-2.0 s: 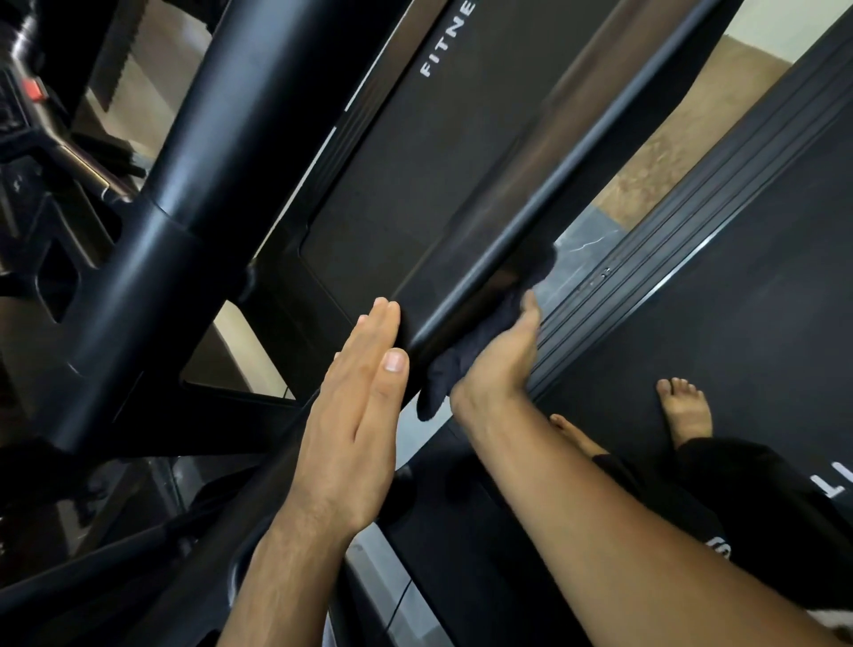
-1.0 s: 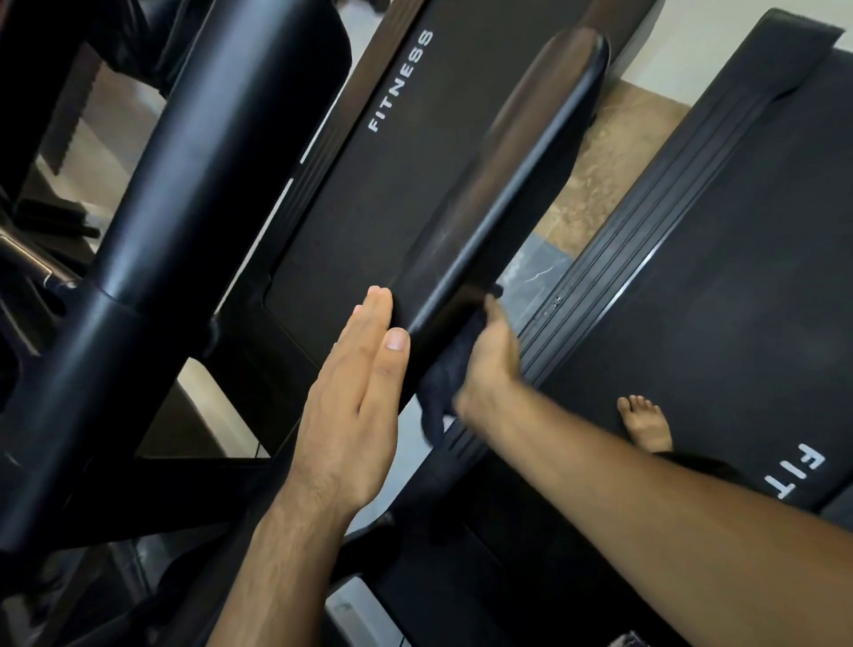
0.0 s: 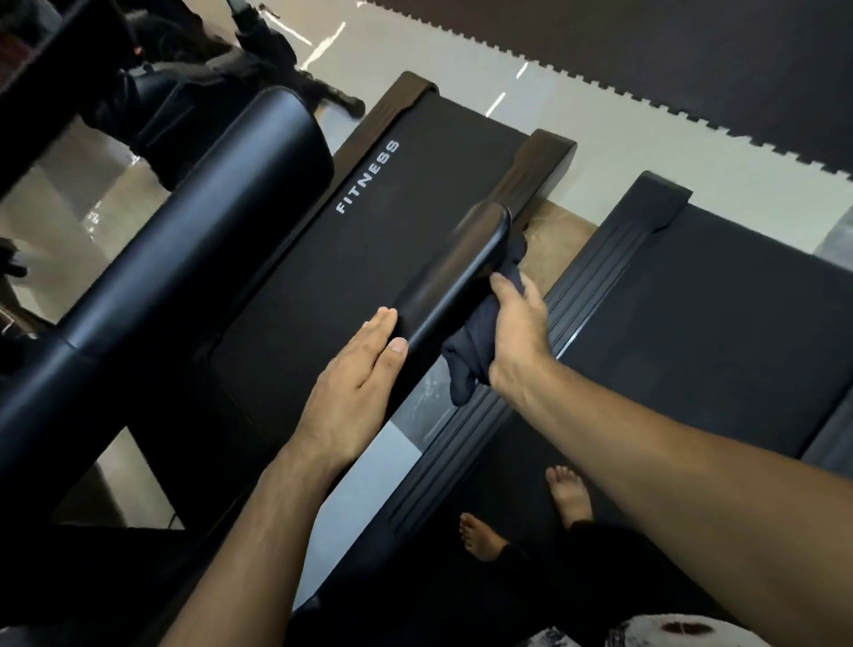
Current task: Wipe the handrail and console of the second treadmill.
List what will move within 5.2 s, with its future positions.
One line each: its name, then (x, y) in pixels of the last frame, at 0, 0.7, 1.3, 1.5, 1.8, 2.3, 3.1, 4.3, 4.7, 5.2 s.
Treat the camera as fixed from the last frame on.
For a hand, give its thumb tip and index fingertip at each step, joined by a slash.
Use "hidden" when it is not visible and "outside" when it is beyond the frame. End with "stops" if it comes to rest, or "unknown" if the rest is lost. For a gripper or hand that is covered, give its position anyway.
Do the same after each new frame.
dark blue towel with green patch: (477, 334) (178, 593) outside outside outside outside outside outside outside outside
left hand: (398, 340)/(392, 308) outside/(96, 615) outside outside outside outside outside outside outside outside
right hand: (493, 273)/(493, 264) (81, 601)/(71, 570) outside outside outside outside outside outside outside outside

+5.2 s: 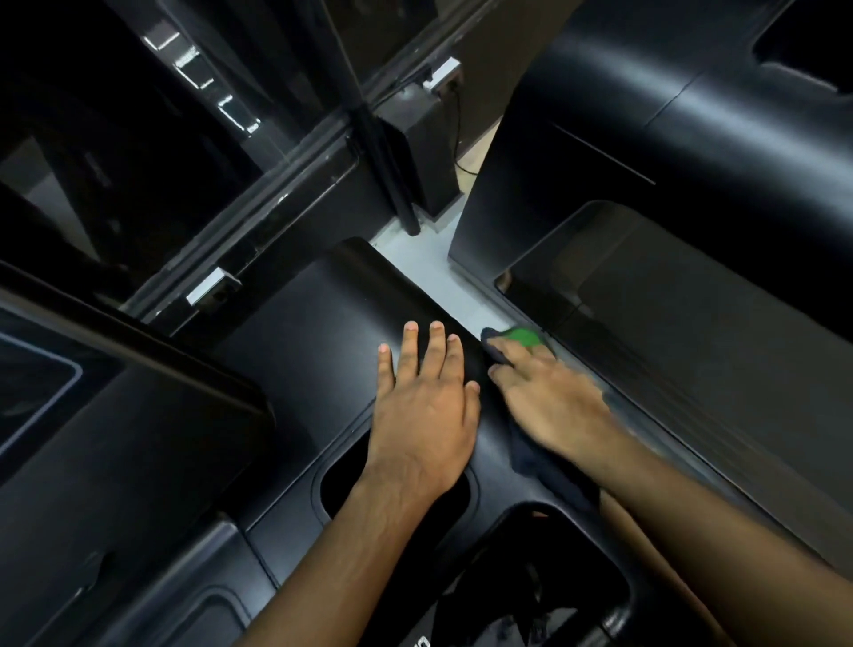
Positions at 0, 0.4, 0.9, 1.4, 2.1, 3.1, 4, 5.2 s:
dark blue towel with green patch: (530, 430) (564, 433) (576, 476) (633, 501) (638, 475) (763, 602) outside outside
left hand: (471, 373)/(451, 324) (488, 385)/(472, 335) (525, 408)/(505, 356) (562, 432)/(537, 376) (651, 483)/(603, 420) (749, 591)/(683, 499) outside/(771, 575) outside
right hand: (493, 360)/(480, 349) (519, 375)/(508, 364) (546, 402)/(526, 375) (587, 439)/(565, 415) (636, 470)/(607, 437) (721, 533)/(684, 505) (807, 609)/(755, 570) outside

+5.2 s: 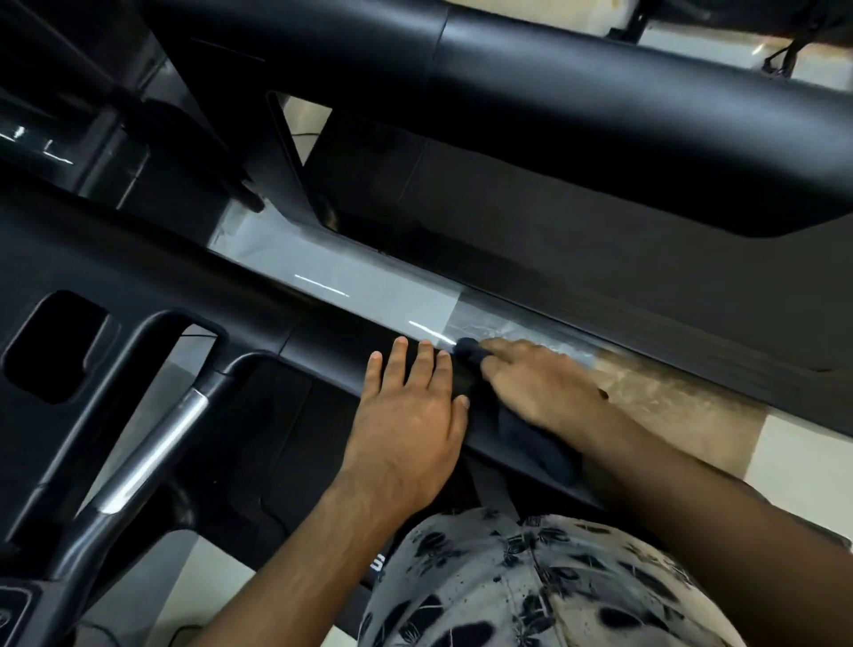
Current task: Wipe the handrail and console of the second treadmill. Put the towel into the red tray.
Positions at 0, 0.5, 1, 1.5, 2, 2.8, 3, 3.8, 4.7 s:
dark blue towel with green patch: (520, 424) (577, 413) (625, 454) (679, 499) (775, 544) outside outside hidden outside
left hand: (462, 389)/(444, 340) (517, 417)/(495, 364) (572, 444)/(547, 386) (633, 472)/(605, 408) (730, 476)/(691, 443) outside outside unknown
right hand: (484, 362)/(474, 354) (546, 376)/(540, 377) (593, 403)/(583, 405) (643, 421)/(633, 417) (775, 476)/(790, 473) outside unknown

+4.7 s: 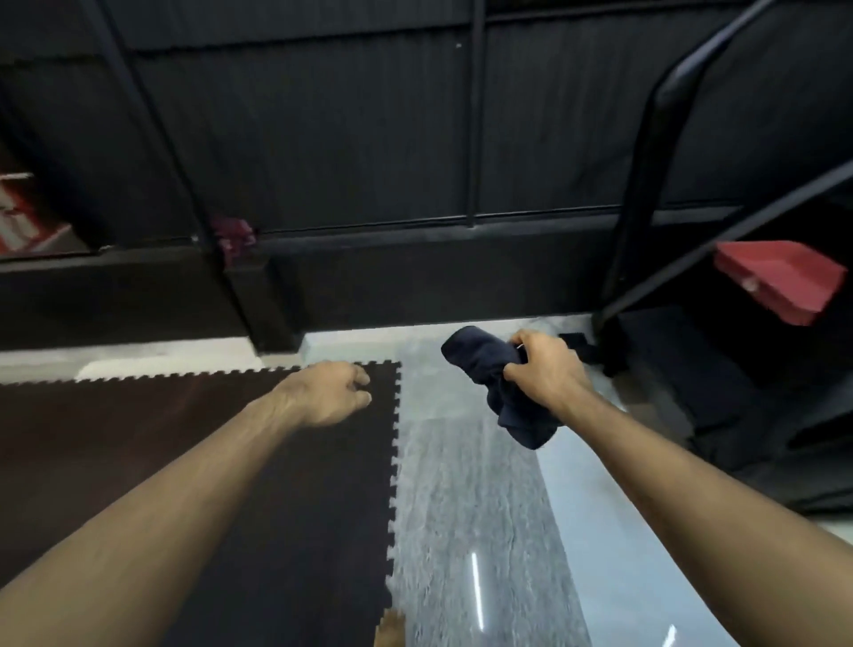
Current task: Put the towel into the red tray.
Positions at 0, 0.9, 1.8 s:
dark blue towel with green patch: (504, 387) (714, 235) (840, 228)
left hand: (374, 387)/(375, 373) (636, 205)/(640, 208) (780, 211)/(783, 217)
right hand: (519, 362)/(511, 351) (726, 226)/(732, 224) (845, 230)/outside

